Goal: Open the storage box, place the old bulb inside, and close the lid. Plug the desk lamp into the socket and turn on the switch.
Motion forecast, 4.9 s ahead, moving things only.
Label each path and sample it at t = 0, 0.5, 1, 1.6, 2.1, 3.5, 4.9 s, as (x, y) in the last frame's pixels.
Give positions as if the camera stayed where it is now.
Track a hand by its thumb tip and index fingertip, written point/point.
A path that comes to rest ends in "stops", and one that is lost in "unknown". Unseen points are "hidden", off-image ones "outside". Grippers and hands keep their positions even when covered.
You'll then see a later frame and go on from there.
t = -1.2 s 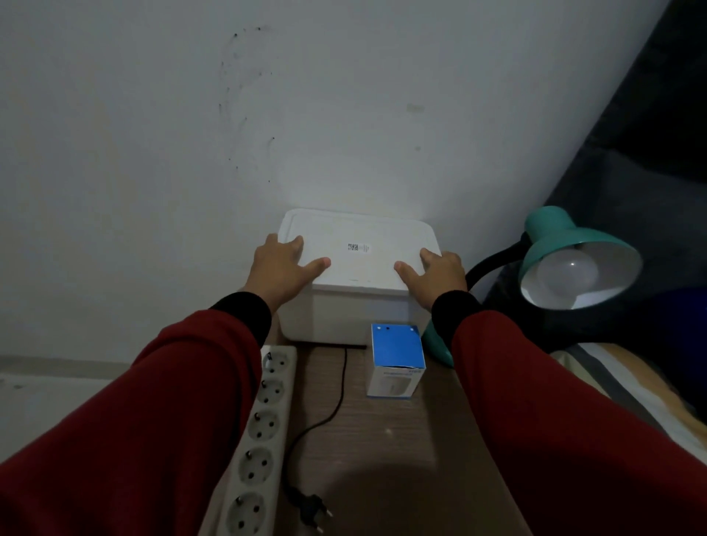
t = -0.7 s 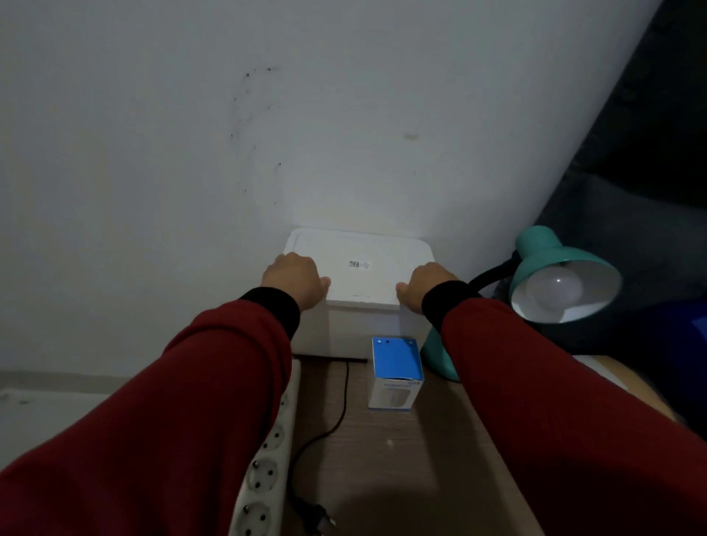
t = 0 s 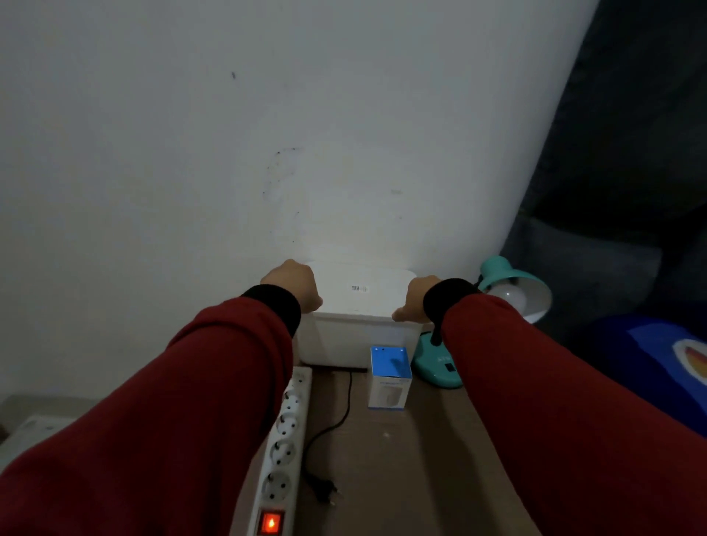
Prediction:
black lamp plug with cord: (323, 488) (323, 488) (320, 483) (307, 427) (284, 419) (289, 437) (285, 448)
left hand: (315, 293)/(299, 286) (279, 387)/(255, 382) (264, 497)/(265, 464) (264, 477)/(266, 439) stops
right hand: (392, 313)/(414, 305) (353, 409)/(366, 391) (308, 496)/(321, 450) (298, 433)/(305, 395) (281, 425)/(275, 385) (277, 440)/(284, 430) (288, 461)/(273, 425)

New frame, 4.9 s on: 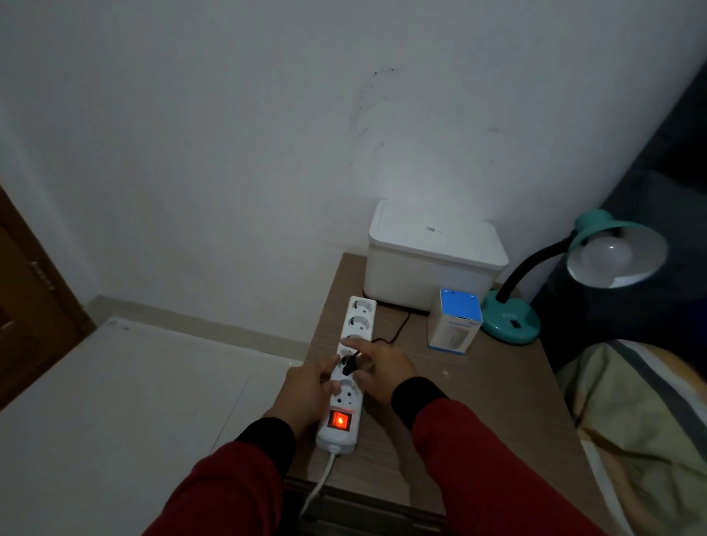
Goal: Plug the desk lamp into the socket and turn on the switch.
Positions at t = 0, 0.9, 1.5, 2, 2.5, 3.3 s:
black lamp plug with cord: (350, 365) (342, 368) (337, 371) (337, 371) hidden hidden
left hand: (339, 381)/(338, 352) (457, 318)/(444, 309) (521, 345)/(509, 316) (511, 346)/(501, 317) (509, 352)/(495, 329) (508, 352)/(495, 327)
right hand: (358, 372)/(344, 340) (503, 348)/(519, 338) (533, 346)/(528, 326) (518, 341)/(515, 326) (521, 343)/(520, 339) (521, 343)/(520, 335)

